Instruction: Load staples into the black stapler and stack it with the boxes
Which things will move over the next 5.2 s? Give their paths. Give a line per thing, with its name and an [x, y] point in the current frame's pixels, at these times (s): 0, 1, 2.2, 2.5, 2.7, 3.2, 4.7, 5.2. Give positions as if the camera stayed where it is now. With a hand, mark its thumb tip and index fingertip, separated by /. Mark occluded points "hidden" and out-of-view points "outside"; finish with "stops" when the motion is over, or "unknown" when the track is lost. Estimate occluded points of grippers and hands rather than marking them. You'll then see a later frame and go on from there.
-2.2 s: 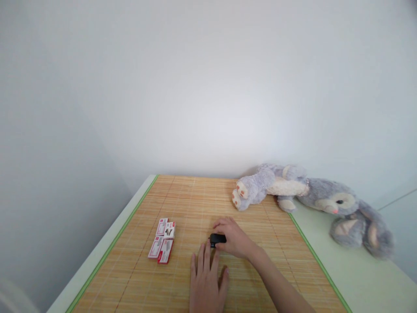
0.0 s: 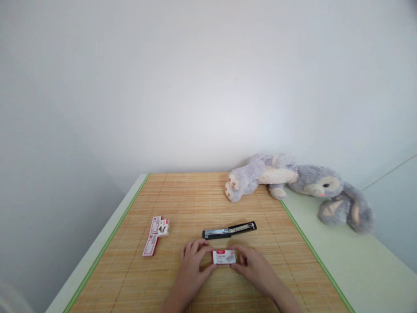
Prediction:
black stapler: [229, 230] [229, 230] [229, 230] [230, 231] [230, 237] [231, 237] [217, 238] [224, 235]
silver strip of staples: hidden [219, 254] [218, 245] [218, 243] [215, 243] [214, 240] hidden hidden
left hand: [213, 265]/[215, 251] [213, 265]/[212, 251] [209, 246]/[206, 231] [212, 244]/[212, 232] [214, 248]/[213, 236] [213, 249]/[213, 235] [213, 249]/[211, 239] [215, 281]/[242, 263]
right hand: [236, 266]/[230, 250] [223, 249]/[222, 251] [228, 258]/[222, 251] [223, 246]/[217, 243] [221, 242]/[217, 239] [221, 241]/[221, 237] [224, 243]/[219, 239] [228, 237]/[228, 233]

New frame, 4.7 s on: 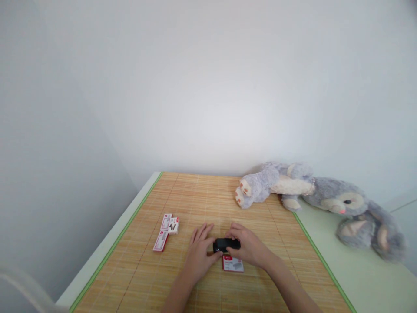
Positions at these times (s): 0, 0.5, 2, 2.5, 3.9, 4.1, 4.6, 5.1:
black stapler: [227, 244] [234, 242] [234, 249] stops
red and white staple box with grey picture: [233, 263] [234, 262] [225, 255] hidden hidden hidden hidden hidden
red and white staple box: [160, 241] [160, 241] [162, 241] [224, 255] [227, 258] [227, 258] hidden hidden
red and white staple box: [166, 222] [166, 222] [166, 222] [166, 222] [191, 230] [223, 251] [228, 255] [227, 256]
small white box with black picture: [174, 225] [174, 225] [174, 225] [174, 225] [174, 225] [174, 225] [174, 225] [184, 225]
left hand: [221, 255]/[220, 245] [223, 289]/[252, 274] [166, 239]/[164, 229] [229, 261]/[224, 240] [189, 240]/[191, 220] [220, 265]/[229, 241] [231, 271]/[233, 239] [186, 219]/[184, 219]
right hand: [233, 250]/[229, 245] [238, 245]/[238, 241] [245, 250]/[238, 254] [245, 249]/[236, 250] [243, 251]/[238, 251] [243, 251]/[238, 251] [246, 254]/[240, 249] [233, 277]/[236, 239]

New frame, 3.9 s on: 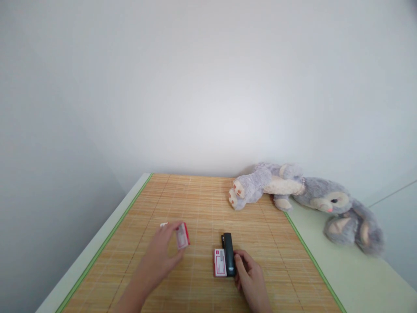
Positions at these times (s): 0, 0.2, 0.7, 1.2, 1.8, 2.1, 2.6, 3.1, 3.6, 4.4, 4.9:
black stapler: [228, 254] [228, 253] [230, 253] [229, 253] [230, 253] [229, 253] [232, 252] [279, 243] stops
red and white staple box: [182, 236] [216, 256] [222, 260] [221, 260] [221, 260] [221, 260] [222, 254] [271, 247] stops
small white box with black picture: [164, 225] [164, 225] [164, 225] [175, 230] [218, 237] [219, 238] [222, 238] [265, 232] stops
left hand: [180, 247]/[182, 224] [213, 272]/[222, 245] [225, 277]/[226, 243] [177, 223]/[175, 224] [217, 230]/[217, 231] [216, 231]/[217, 231] [226, 251]/[216, 234] [270, 249]/[256, 227] [264, 255]/[264, 231] [263, 255]/[262, 230] [217, 257]/[214, 234]
right hand: [237, 254]/[232, 254] [237, 254]/[232, 254] [240, 257]/[234, 252] [227, 283]/[230, 241] [225, 279]/[229, 241] [224, 277]/[229, 241] [232, 271]/[231, 237] [280, 265]/[271, 239] [280, 265]/[272, 242] [279, 265]/[275, 235] [255, 273]/[253, 263]

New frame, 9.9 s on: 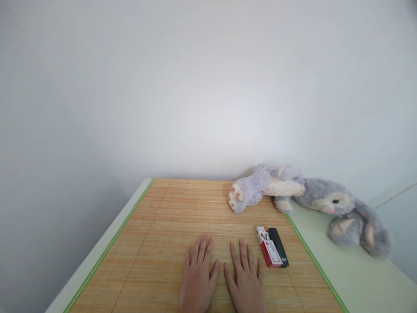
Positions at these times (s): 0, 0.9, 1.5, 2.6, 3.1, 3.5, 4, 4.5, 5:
black stapler: [278, 247] [278, 247] [278, 247] [278, 247] [278, 247] [278, 247] [278, 247] [276, 245] [224, 247]
red and white staple box: [272, 252] [272, 252] [272, 252] [272, 252] [272, 252] [272, 252] [272, 252] [272, 251] [215, 253]
small white box with black picture: [263, 234] [263, 234] [263, 234] [263, 234] [263, 234] [263, 234] [263, 234] [264, 233] [216, 235]
right hand: [227, 266]/[233, 245] [230, 266]/[233, 244] [230, 266]/[233, 245] [228, 261]/[234, 238] [227, 262]/[231, 240] [227, 262]/[231, 241] [236, 257]/[234, 240] [281, 243]/[279, 233] [226, 250]/[226, 235]

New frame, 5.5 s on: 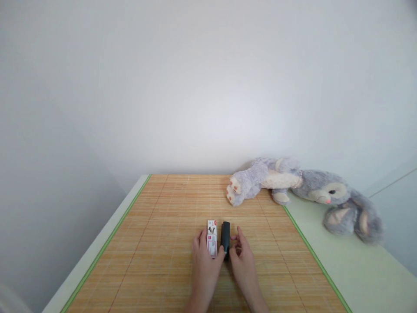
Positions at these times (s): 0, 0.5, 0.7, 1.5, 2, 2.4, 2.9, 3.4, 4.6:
black stapler: [225, 238] [229, 237] [233, 238] [233, 239] [233, 239] [232, 239] [219, 244] [214, 239] [227, 239]
red and white staple box with grey picture: hidden hidden [208, 247] [208, 247] [208, 247] [210, 245] [219, 276] [220, 273] [220, 269]
red and white staple box: [212, 245] [208, 244] [202, 241] [184, 249] [183, 235] [178, 240] stops
left hand: [217, 246]/[208, 229] [211, 250]/[207, 233] [206, 243]/[203, 234] [186, 250]/[180, 241] [189, 232]/[186, 227] [215, 244]/[209, 229] [214, 285]/[215, 257] [210, 270]/[209, 245] [215, 281]/[216, 265]
right hand: [232, 245]/[237, 228] [228, 239]/[234, 225] [233, 242]/[236, 230] [232, 242]/[237, 227] [232, 242]/[236, 228] [231, 240]/[236, 227] [224, 249]/[215, 241] [221, 240]/[217, 230] [231, 273]/[230, 261]

